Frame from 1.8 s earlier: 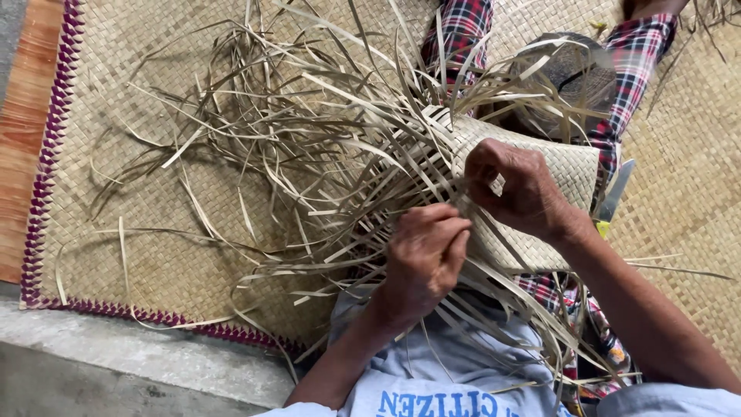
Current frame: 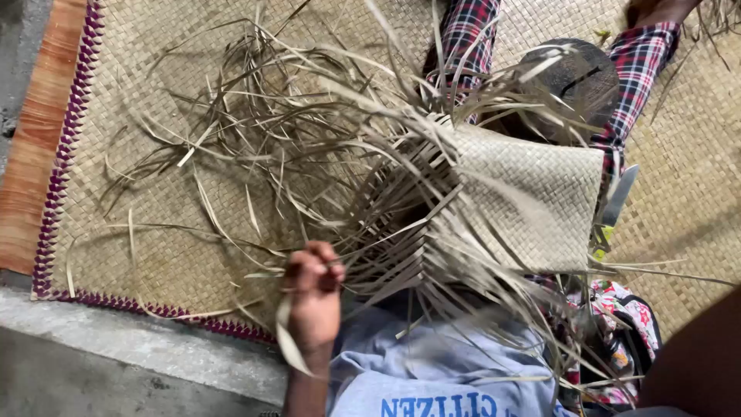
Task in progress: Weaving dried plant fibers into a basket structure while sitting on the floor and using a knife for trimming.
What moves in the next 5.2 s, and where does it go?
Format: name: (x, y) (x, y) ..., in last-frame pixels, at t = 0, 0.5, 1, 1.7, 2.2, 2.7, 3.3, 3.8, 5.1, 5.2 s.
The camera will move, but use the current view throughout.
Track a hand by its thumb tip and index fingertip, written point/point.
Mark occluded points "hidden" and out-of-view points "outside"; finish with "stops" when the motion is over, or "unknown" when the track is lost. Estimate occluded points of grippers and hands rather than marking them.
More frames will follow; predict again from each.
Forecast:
partly woven fiber basket: (492, 203) (476, 207) (476, 212) (487, 209) (489, 220) (484, 223) (466, 214) (464, 209) stops
long loose dried fiber strip: (292, 299) (117, 343) (120, 317) stops
left hand: (317, 272)/(321, 273) (63, 382)/(70, 381) (187, 251)/(193, 248) (434, 218)/(431, 221) (443, 211)/(436, 202) (426, 226)/(425, 228) (409, 224)/(404, 230) (418, 226)/(416, 228) (409, 218)/(410, 227) (409, 218)/(409, 227)

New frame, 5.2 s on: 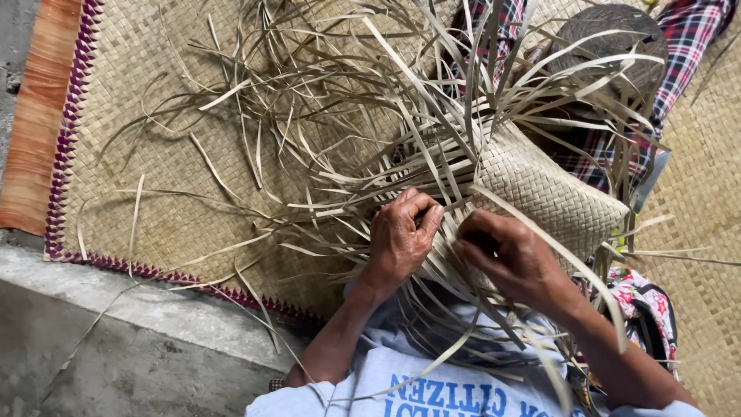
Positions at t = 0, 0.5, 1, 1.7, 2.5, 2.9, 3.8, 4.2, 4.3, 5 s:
partly woven fiber basket: (504, 199) (505, 204) (510, 204) (517, 206) (521, 213) (524, 212) (520, 202) (516, 200) (517, 200) (521, 204)
left hand: (440, 208)/(439, 217) (449, 208)/(440, 215) (442, 208)/(448, 188) (463, 205)/(454, 225) (464, 208)/(459, 217) (461, 208)/(467, 208) (462, 201)/(457, 196) (455, 193)/(456, 195) (456, 197)/(451, 192) (469, 196)/(469, 192)
right hand: (457, 250)/(461, 250) (445, 196)/(427, 194) (455, 188)/(451, 180) (475, 248)/(469, 250) (470, 185)/(453, 181) (468, 183)/(463, 179) (502, 310)/(501, 298) (477, 236)/(489, 231) (477, 239)/(489, 237) (510, 187)/(497, 192)

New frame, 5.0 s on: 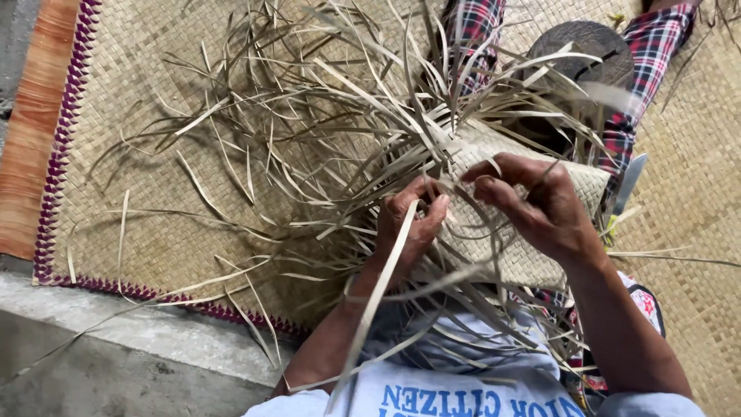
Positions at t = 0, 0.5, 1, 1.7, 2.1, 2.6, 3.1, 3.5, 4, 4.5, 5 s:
partly woven fiber basket: (492, 203) (493, 201) (485, 204) (485, 205) (486, 208) (485, 203) (496, 208) (493, 212) (497, 213) (499, 217) (505, 218)
left hand: (446, 200)/(446, 196) (441, 200)/(440, 208) (422, 199)/(423, 183) (365, 109)/(364, 107) (292, 49)/(308, 62) (295, 63)/(308, 76) (376, 157)/(382, 176) (443, 194)/(421, 186) (466, 200)/(444, 203) (466, 202)/(464, 199) (463, 205)/(455, 204)
right hand: (479, 187)/(469, 192) (460, 222)/(466, 222) (633, 161)/(586, 180) (442, 278)/(421, 268) (481, 337)/(467, 326) (696, 402)/(658, 365) (699, 245)/(693, 232) (485, 185)/(486, 168) (474, 187)/(479, 180) (467, 184)/(469, 187) (452, 180)/(458, 177)

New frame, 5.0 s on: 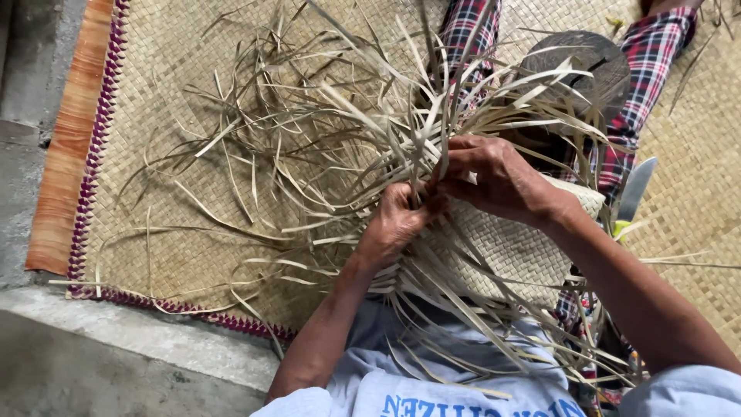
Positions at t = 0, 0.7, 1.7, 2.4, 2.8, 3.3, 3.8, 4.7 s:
left hand: (448, 210)/(442, 209) (463, 226)/(436, 211) (432, 196)/(411, 221) (427, 218)/(418, 223) (431, 218)/(422, 207) (435, 209)/(424, 206) (433, 211)/(424, 215) (452, 211)/(428, 208)
right hand: (433, 187)/(437, 183) (427, 186)/(433, 187) (517, 188)/(524, 177) (515, 188)/(522, 179) (513, 188)/(519, 180) (512, 189)/(519, 180) (515, 190)/(520, 179) (446, 209)/(448, 202)

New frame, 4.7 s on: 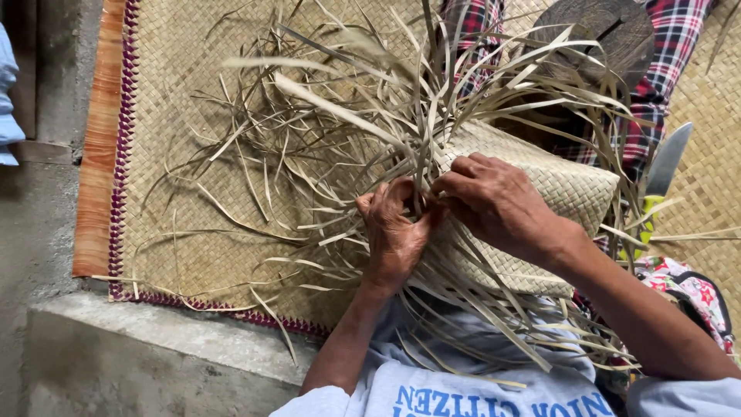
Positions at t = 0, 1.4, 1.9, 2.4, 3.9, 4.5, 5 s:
left hand: (452, 201)/(425, 200) (451, 209)/(407, 182) (446, 206)/(403, 183) (460, 223)/(456, 215) (440, 214)/(429, 217) (424, 208)/(421, 204) (447, 208)/(439, 202)

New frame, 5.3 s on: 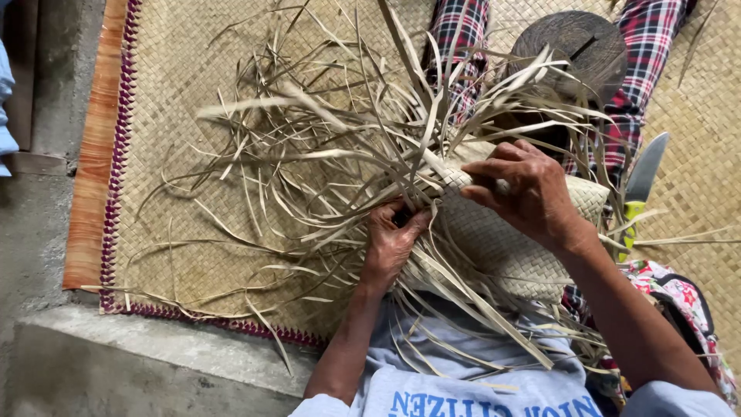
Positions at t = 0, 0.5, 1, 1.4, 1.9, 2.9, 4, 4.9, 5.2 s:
left hand: (435, 215)/(429, 207) (434, 210)/(426, 212) (416, 212)/(418, 214) (431, 211)/(426, 224) (430, 210)/(420, 239) (431, 221)/(431, 228) (426, 228)/(425, 241) (413, 226)/(417, 229) (415, 228)/(420, 232)
right hand: (462, 189)/(470, 178) (454, 175)/(463, 175) (460, 172)/(466, 182) (460, 175)/(468, 185) (465, 172)/(476, 184) (463, 174)/(472, 186) (462, 172)/(465, 168) (427, 272)/(426, 269) (428, 272)/(430, 274)

